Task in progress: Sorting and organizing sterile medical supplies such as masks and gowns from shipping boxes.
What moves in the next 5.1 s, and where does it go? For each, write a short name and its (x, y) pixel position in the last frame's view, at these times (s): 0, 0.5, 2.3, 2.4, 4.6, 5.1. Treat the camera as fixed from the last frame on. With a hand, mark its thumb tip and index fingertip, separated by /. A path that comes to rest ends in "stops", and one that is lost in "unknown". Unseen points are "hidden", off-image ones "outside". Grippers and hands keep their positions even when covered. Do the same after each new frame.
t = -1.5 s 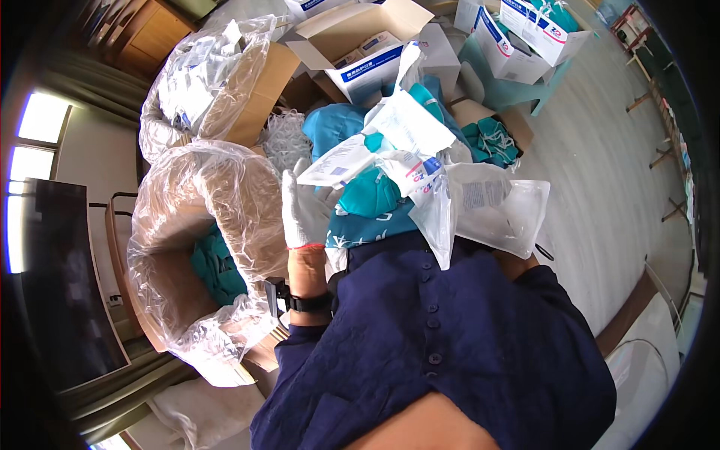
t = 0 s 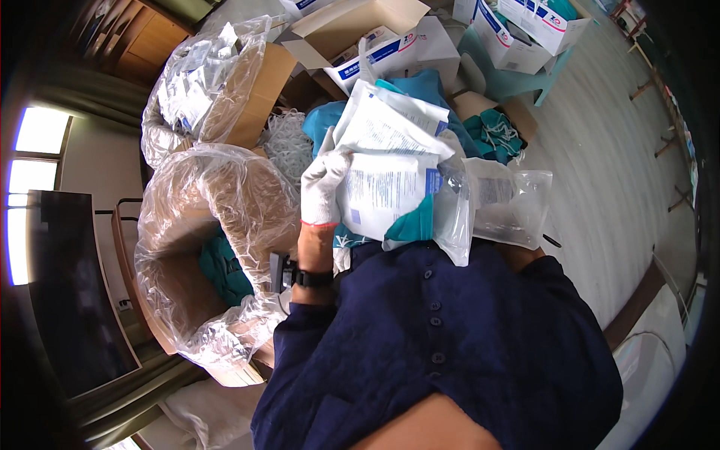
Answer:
bunch of white plastic mask wrappers: (388, 169) (363, 158) (385, 195) (381, 195) hidden hidden
bunch of teal face masks: (412, 223) (360, 172) (403, 238) (399, 235) (387, 135) (387, 135)
translucent plastic mask wrapper: (506, 202) (492, 204) (524, 200) (525, 202) (499, 180) (450, 164)
left hand: (341, 159)/(348, 153) (296, 144)/(304, 135) (354, 158)/(352, 164) (347, 158)/(345, 166) unknown
right hand: (400, 132)/(390, 131) (397, 154)/(392, 145) (405, 131)/(409, 133) (414, 125)/(415, 131) (430, 114)/(444, 95) (369, 143)/(368, 135)

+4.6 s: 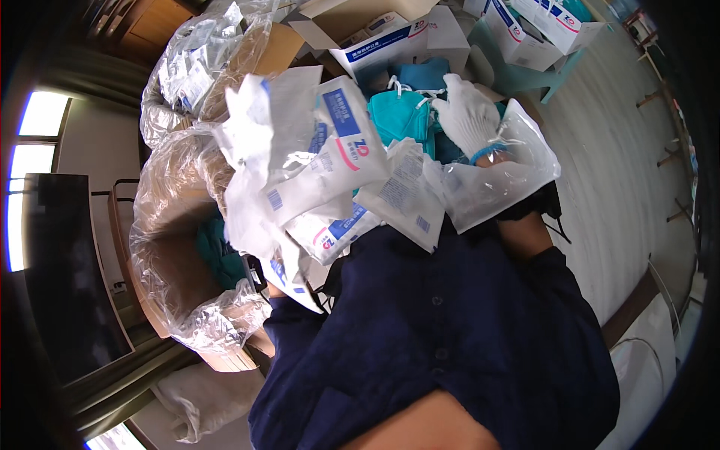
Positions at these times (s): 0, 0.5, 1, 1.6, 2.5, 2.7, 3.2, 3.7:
bunch of white plastic mask wrappers: hidden hidden (320, 139) (363, 165) (317, 165) (248, 163) (185, 159) (218, 144)
bunch of teal face masks: (401, 119) (401, 119) (401, 119) (401, 119) (401, 119) (395, 149) (384, 162) (387, 146)
translucent plastic mask wrapper: (504, 174) (456, 154) (460, 184) (386, 181) hidden hidden hidden hidden
right hand: (438, 102)/(454, 84) (374, 128)/(373, 120) (430, 136)/(431, 149) (345, 121)/(360, 118) (399, 97)/(407, 76) (381, 121)/(389, 104) (364, 181)/(352, 133) (341, 152)/(348, 148)

